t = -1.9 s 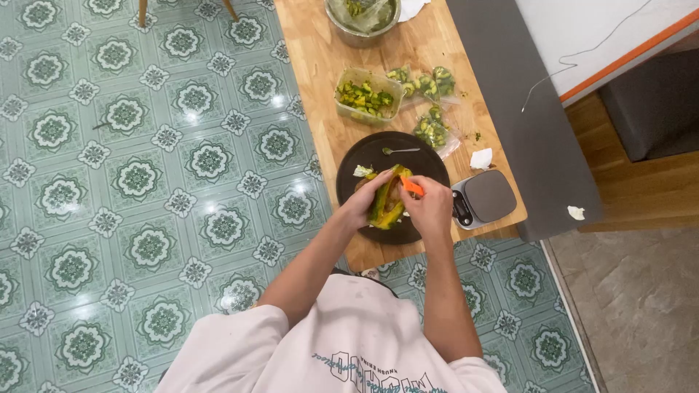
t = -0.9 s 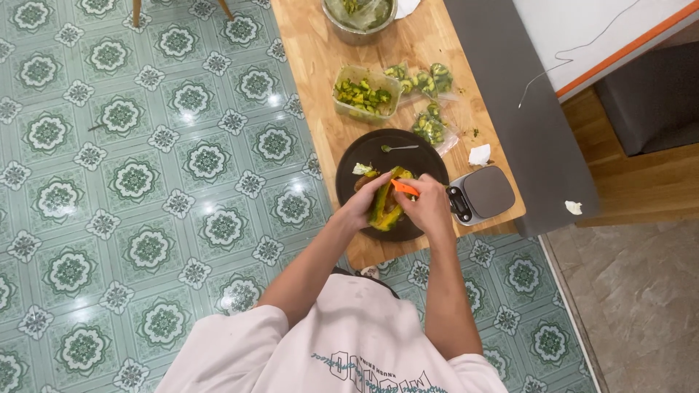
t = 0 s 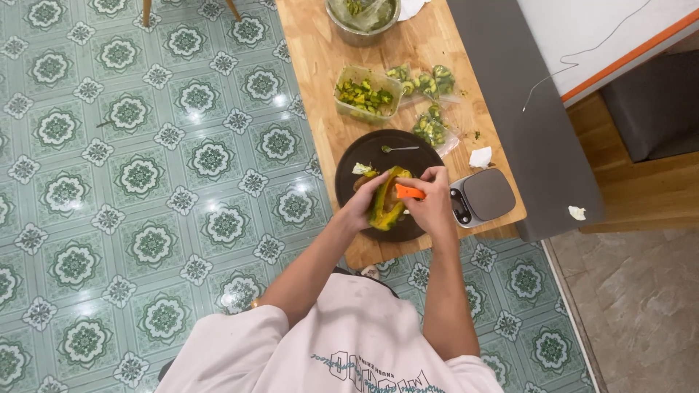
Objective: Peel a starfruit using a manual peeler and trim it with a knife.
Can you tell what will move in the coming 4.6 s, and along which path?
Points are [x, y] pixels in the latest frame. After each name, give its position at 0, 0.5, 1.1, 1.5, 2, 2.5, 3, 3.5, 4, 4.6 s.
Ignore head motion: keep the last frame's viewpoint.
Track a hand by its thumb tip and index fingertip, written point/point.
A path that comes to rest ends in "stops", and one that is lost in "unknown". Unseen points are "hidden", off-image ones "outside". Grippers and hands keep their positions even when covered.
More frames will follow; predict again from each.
orange-handled knife: [415, 193] [409, 204] [409, 203] [413, 198] [411, 197] [411, 197] [409, 200] [410, 203] [413, 202] [444, 199]
left hand: [385, 173]/[400, 181] [382, 174]/[402, 177] [385, 177]/[401, 175] [388, 179]/[402, 173] [390, 180]/[403, 173] [389, 180]/[402, 181] [389, 180]/[403, 190] [389, 178]/[404, 183] [383, 172]/[393, 162] [379, 168]/[386, 158]
right hand: [405, 197]/[402, 177] [388, 205]/[398, 180] [396, 203]/[396, 188] [398, 200]/[402, 181] [400, 196]/[402, 186] [397, 199]/[401, 190] [398, 202]/[401, 193] [399, 207]/[400, 197] [404, 202]/[404, 193] [424, 186]/[431, 182]

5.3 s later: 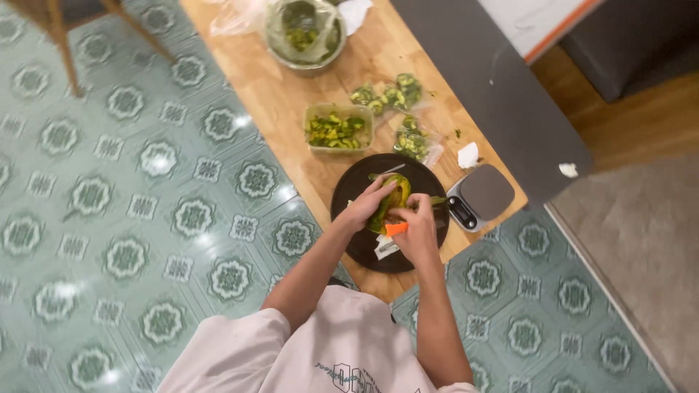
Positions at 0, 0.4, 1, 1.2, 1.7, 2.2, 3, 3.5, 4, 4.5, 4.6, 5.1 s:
peeled avocado half: [389, 202] [377, 205] [378, 194] [380, 191] [385, 196] [386, 202] stops
orange-handled knife: [402, 228] [382, 220] [405, 213] [398, 212] [401, 207] stops
left hand: [393, 183]/[400, 177] [391, 189]/[397, 187] [376, 167]/[391, 174] [374, 162]/[394, 170] [382, 170]/[399, 171] [387, 177]/[402, 175] [388, 174]/[403, 174] [388, 175]/[404, 174] stops
right hand: [392, 226]/[391, 212] [372, 221]/[377, 211] [392, 200]/[398, 184] [386, 200]/[392, 181] [389, 198]/[394, 177] [397, 191]/[402, 183] [398, 194]/[402, 181] [399, 196]/[403, 182] [399, 199]/[404, 187] stops

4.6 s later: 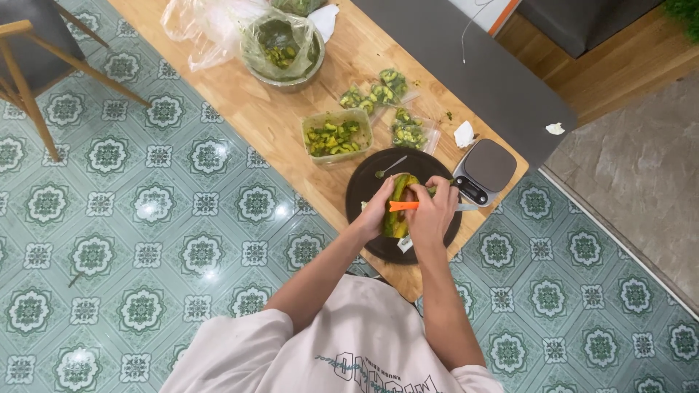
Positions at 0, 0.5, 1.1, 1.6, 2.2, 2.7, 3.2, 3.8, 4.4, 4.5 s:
peeled avocado half: [399, 204] [398, 207] [398, 209] [397, 210] [398, 208] [398, 208] [399, 204] [410, 206] [414, 199] [416, 198]
orange-handled knife: [416, 205] [414, 206] [413, 207] [414, 207] [413, 205] [412, 204] [422, 208] [458, 219] [471, 220] [466, 220]
left hand: [391, 180]/[407, 174] [392, 183]/[407, 177] [390, 184]/[405, 179] [387, 183]/[406, 180] [386, 182]/[408, 184] [386, 180]/[406, 177] [381, 177]/[402, 175] [398, 181]/[422, 188] [412, 186]/[424, 183] [414, 186]/[426, 183]
right hand: [409, 198]/[412, 187] [410, 197]/[412, 189] [409, 198]/[410, 189] [407, 197]/[410, 188] [405, 194]/[407, 188] [409, 195]/[409, 188] [413, 194]/[416, 190] [443, 203]/[453, 203] [450, 211]/[465, 212] [449, 211]/[460, 211]

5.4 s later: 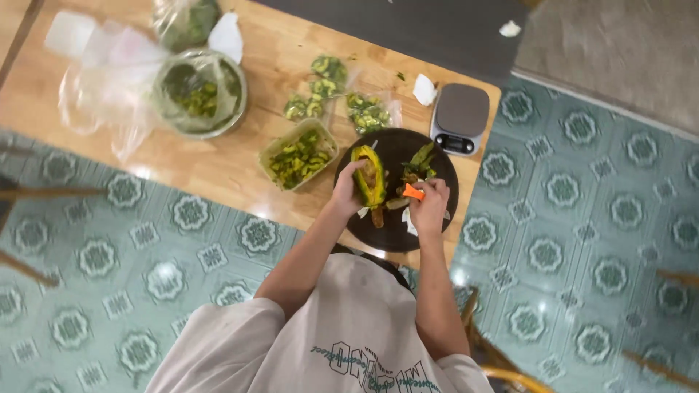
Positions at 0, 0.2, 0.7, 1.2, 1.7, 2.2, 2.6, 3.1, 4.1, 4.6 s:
orange-handled knife: [416, 193] [407, 200] [409, 188] [404, 182] [410, 176] [409, 181] [409, 182] [425, 178] [432, 191] [407, 193]
left hand: [362, 161]/[378, 162] [360, 162]/[376, 165] [361, 162]/[376, 165] [362, 157]/[376, 165] [367, 154]/[382, 161] [368, 153]/[383, 157] [363, 146]/[392, 144] [375, 153]/[391, 151] [359, 143]/[380, 146] [358, 148]/[377, 150]
right hand: [414, 195]/[414, 187] [408, 197]/[406, 187] [411, 186]/[411, 178] [389, 188]/[410, 184] [401, 180]/[408, 175] [401, 182]/[406, 176] [402, 185]/[408, 180] [418, 180]/[416, 160] [411, 177]/[424, 183] [405, 200]/[404, 185]

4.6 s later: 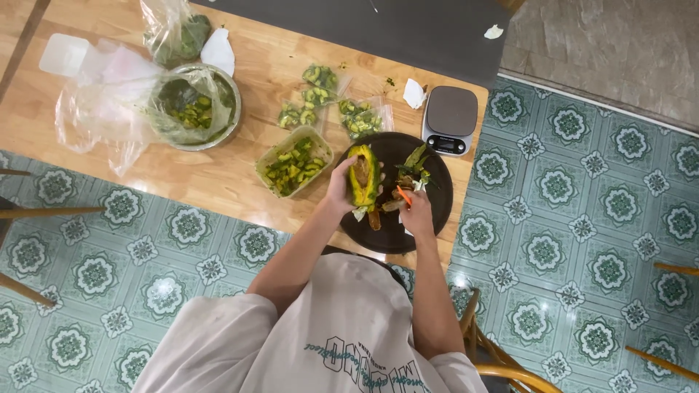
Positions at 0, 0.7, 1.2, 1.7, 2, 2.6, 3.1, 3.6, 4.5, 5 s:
peeled avocado half: [364, 175] [354, 181] [355, 189] [355, 189] [353, 187] [353, 182] [353, 184] [354, 184] [357, 187] [359, 189]
orange-handled knife: [405, 196] [388, 202] [413, 188] [360, 168] [368, 167] [356, 171] [353, 173] [353, 174] [355, 180] [358, 184]
left hand: [354, 156]/[373, 157] [348, 164]/[367, 168] [345, 161]/[367, 173] [341, 159]/[366, 168] [337, 158]/[363, 166] [336, 156]/[362, 164] [338, 159]/[361, 167] [345, 161]/[359, 169] [347, 161]/[366, 175] [359, 170]/[365, 171]
right hand: [404, 204]/[402, 189] [385, 207]/[386, 196] [406, 172]/[404, 182] [385, 174]/[380, 171] [384, 181]/[384, 178] [359, 189]/[364, 190] [357, 192]/[361, 192] [359, 194]/[359, 186] [356, 199]/[359, 193] [359, 204]/[362, 197]

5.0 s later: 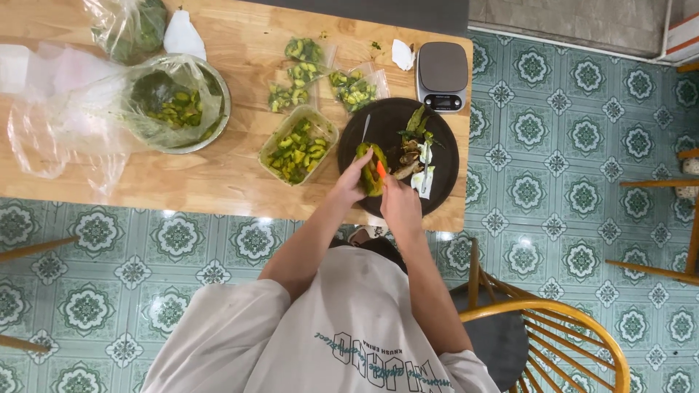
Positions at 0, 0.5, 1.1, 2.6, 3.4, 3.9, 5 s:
peeled avocado half: [371, 169] [373, 171] [372, 176] [382, 151] [388, 141] stops
orange-handled knife: [380, 167] [381, 165] [380, 166] [391, 153] [407, 131] [403, 127] [390, 126]
left hand: [371, 149]/[374, 149] [372, 149]/[376, 148] [367, 153]/[373, 152] [383, 140]/[384, 138] [388, 132]/[388, 131] [385, 129]/[389, 131] [377, 122]/[388, 129]
right hand: [384, 187]/[386, 180] [385, 183]/[386, 178] [383, 182]/[385, 180] [392, 174]/[395, 168] [411, 147]/[411, 132] [406, 137]/[406, 137] [391, 137]/[392, 138]

